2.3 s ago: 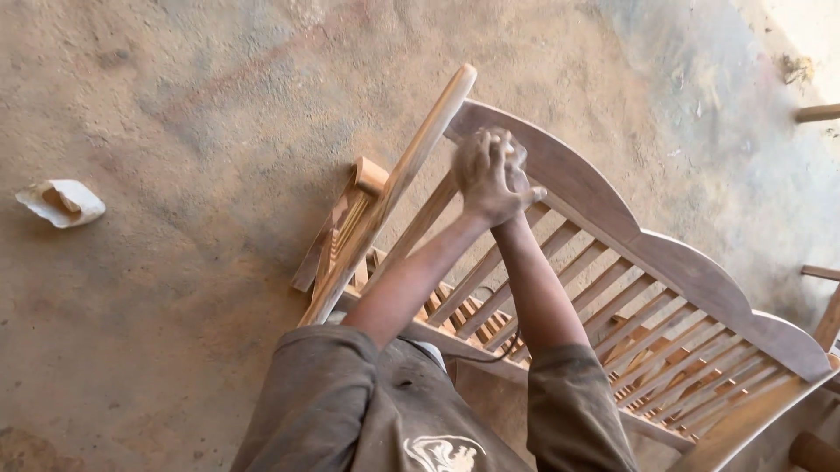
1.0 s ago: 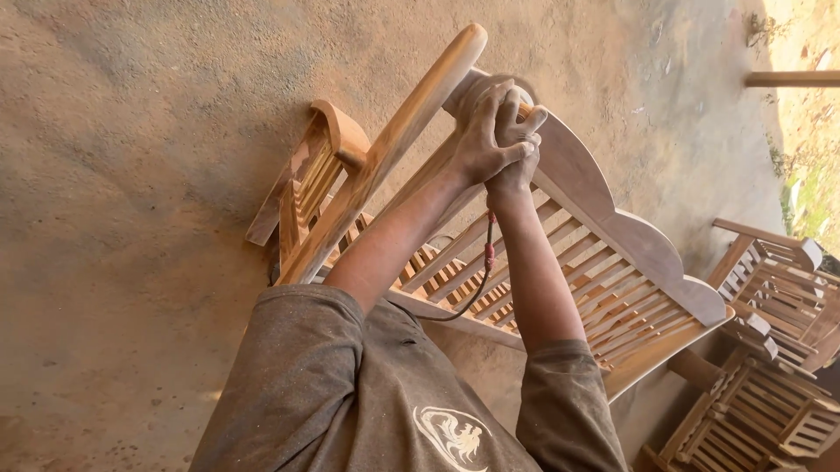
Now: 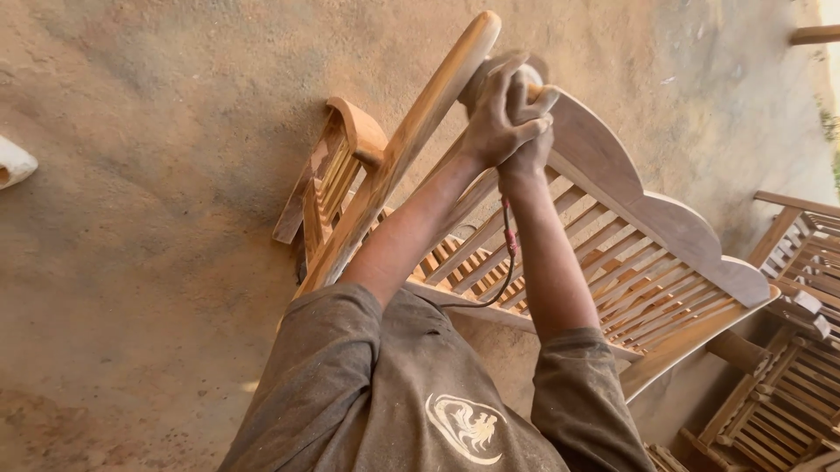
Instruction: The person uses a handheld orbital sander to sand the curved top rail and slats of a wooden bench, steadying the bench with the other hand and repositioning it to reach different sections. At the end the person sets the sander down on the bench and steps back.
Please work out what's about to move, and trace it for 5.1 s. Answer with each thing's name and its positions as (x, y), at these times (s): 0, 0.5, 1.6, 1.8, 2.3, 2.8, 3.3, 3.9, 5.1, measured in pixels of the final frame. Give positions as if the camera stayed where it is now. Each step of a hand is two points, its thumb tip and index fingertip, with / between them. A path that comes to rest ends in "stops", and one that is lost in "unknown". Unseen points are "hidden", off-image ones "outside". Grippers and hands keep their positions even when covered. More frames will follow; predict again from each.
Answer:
corded handheld disc sander: (509, 89) (503, 102) (519, 134) (510, 125) (534, 143) (502, 120) (525, 132) (540, 123) (484, 91)
left hand: (547, 123)/(531, 57) (529, 146)/(505, 86) (547, 169)/(541, 118) (536, 156)/(527, 105) (560, 184)/(560, 134) (524, 165)/(522, 121) (565, 171)/(556, 112) (576, 172)/(569, 111) (489, 102)/(492, 71)
right hand: (505, 103)/(535, 84) (493, 130)/(512, 101) (503, 147)/(519, 131) (496, 146)/(516, 129) (547, 161)/(531, 156) (510, 151)/(508, 143) (536, 143)/(529, 135) (563, 150)/(547, 130) (479, 99)/(498, 66)

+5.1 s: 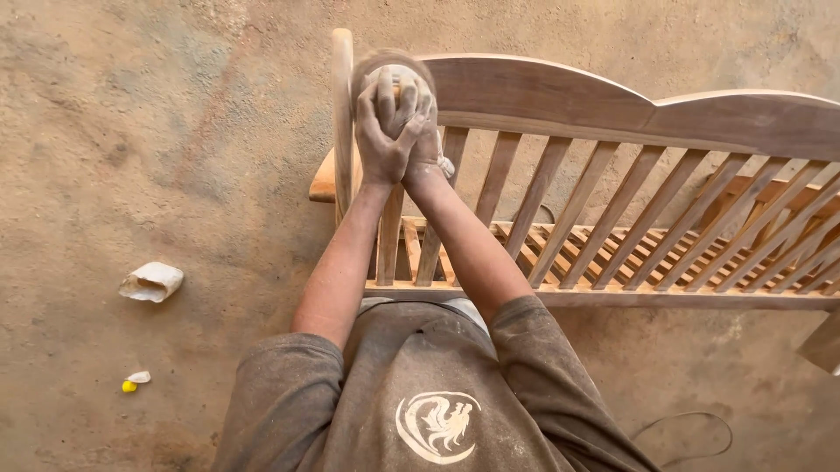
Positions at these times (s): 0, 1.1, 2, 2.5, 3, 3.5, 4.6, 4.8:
corded handheld disc sander: (396, 90) (553, 91) (442, 41) (469, 51) (628, 110) (615, 104) (486, 57) (578, 74)
left hand: (420, 95)/(406, 65) (597, 114)/(584, 77) (477, 63)/(452, 28) (502, 75)/(475, 36) (661, 150)/(656, 113) (647, 140)/(639, 94) (510, 84)/(479, 40) (610, 100)/(604, 70)
right hand: (387, 103)/(375, 68) (609, 115)/(592, 63) (414, 62)/(446, 14) (453, 60)/(479, 35) (672, 133)/(653, 97) (667, 127)/(633, 81) (490, 60)/(496, 45) (604, 80)/(589, 69)

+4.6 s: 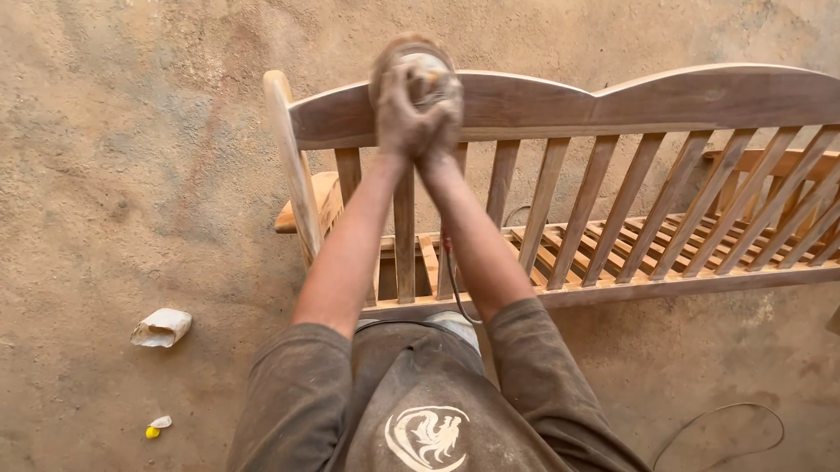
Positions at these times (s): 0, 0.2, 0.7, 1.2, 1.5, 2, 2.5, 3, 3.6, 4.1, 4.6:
corded handheld disc sander: (417, 76) (512, 78) (586, 105) (425, 71) (347, 105) (495, 108) (575, 125) (374, 118) (448, 131) (611, 119) (443, 103)
left hand: (446, 98)/(411, 61) (548, 98)/(536, 71) (626, 143)/(614, 103) (458, 85)/(434, 62) (369, 118)/(335, 90) (517, 128)/(502, 107) (611, 155)/(603, 121) (389, 142)/(362, 107) (476, 159)/(453, 126) (652, 154)/(645, 112) (478, 126)/(456, 89)
right hand: (418, 79)/(424, 64) (536, 80)/(522, 72) (629, 144)/(614, 110) (436, 71)/(423, 69) (326, 117)/(349, 100) (491, 111)/(491, 111) (617, 132)/(594, 128) (368, 130)/(357, 95) (435, 152)/(447, 127) (632, 144)/(626, 114) (459, 97)/(448, 103)

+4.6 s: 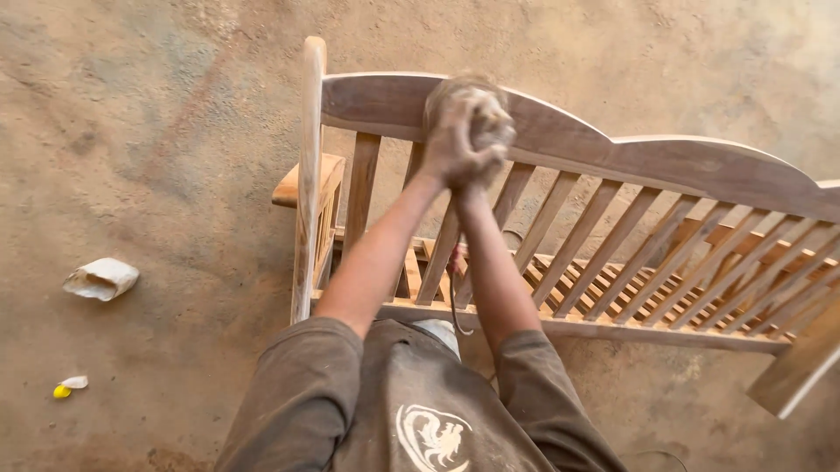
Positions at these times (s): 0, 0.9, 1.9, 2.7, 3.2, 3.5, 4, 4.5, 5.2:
corded handheld disc sander: (472, 113) (553, 122) (521, 128) (379, 91) (456, 114) (430, 113) (423, 103) (408, 90) (391, 98)
left hand: (501, 143)/(488, 102) (587, 148)/(582, 117) (550, 163)/(534, 114) (412, 112)/(380, 75) (484, 140)/(463, 96) (465, 138)/(424, 98) (462, 142)/(401, 89) (448, 124)/(392, 76) (426, 131)/(373, 80)
right hand: (489, 111)/(475, 114) (581, 139)/(569, 118) (516, 131)/(527, 116) (386, 99)/(388, 75) (464, 134)/(472, 110) (437, 124)/(443, 98) (430, 146)/(423, 92) (418, 132)/(418, 94) (416, 137)/(402, 88)

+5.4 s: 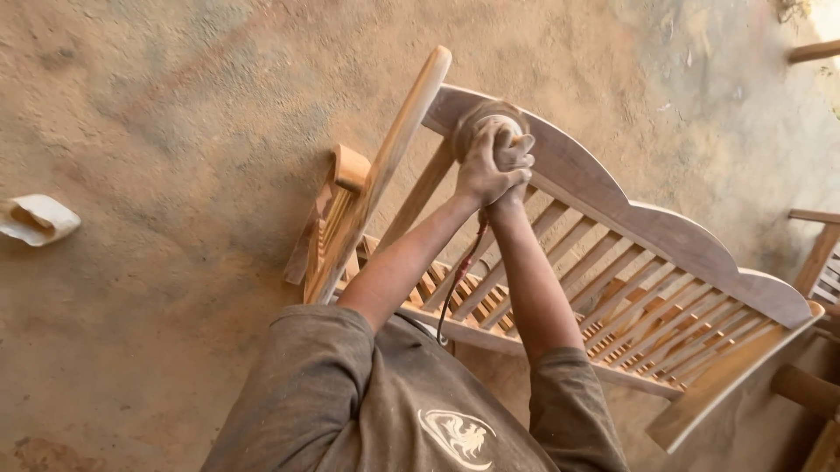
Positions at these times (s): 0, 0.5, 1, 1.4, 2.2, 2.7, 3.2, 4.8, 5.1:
corded handheld disc sander: (496, 135) (488, 116) (469, 128) (544, 174) (472, 96) (527, 168) (526, 166) (542, 144) (477, 121)
left hand: (527, 172)/(491, 115) (513, 148)/(478, 95) (498, 160)/(462, 108) (572, 212)/(556, 154) (497, 132)/(458, 80) (553, 204)/(534, 154) (550, 210)/(533, 155) (555, 193)/(547, 129) (489, 159)/(454, 93)
right hand: (507, 187)/(498, 126) (512, 151)/(482, 93) (458, 137)/(467, 109) (528, 178)/(548, 158) (453, 110)/(477, 77) (502, 182)/(532, 163) (497, 178)/(532, 162) (504, 150)/(553, 134) (436, 127)/(489, 93)

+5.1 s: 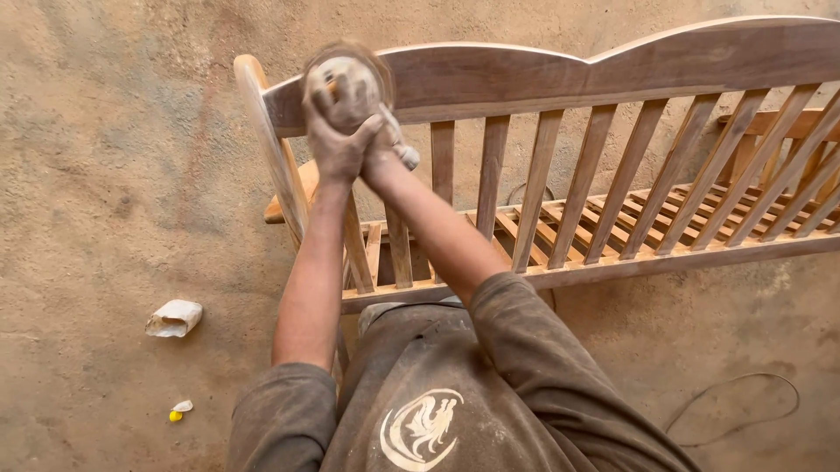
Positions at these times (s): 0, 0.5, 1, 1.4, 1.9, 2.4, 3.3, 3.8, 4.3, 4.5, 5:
corded handheld disc sander: (348, 89) (487, 63) (646, 95) (511, 88) (324, 120) (451, 119) (695, 80) (510, 80) (635, 88) (737, 62) (752, 66)
left hand: (382, 121)/(310, 78) (525, 106)/(484, 38) (684, 147)/(671, 67) (551, 129)/(509, 66) (365, 152)/(297, 109) (483, 156)/(436, 100) (729, 130)/(723, 53) (543, 122)/(492, 55) (656, 138)/(639, 63) (766, 116)/(761, 37) (780, 122)/(779, 38)
right hand: (316, 122)/(334, 56) (543, 73)/(479, 49) (695, 124)/(645, 82) (476, 109)/(514, 72) (313, 154)/(311, 94) (447, 131)/(437, 99) (726, 85)/(704, 62) (508, 87)/(520, 45) (669, 109)/(621, 71) (776, 105)/(728, 55) (800, 89)/(753, 51)

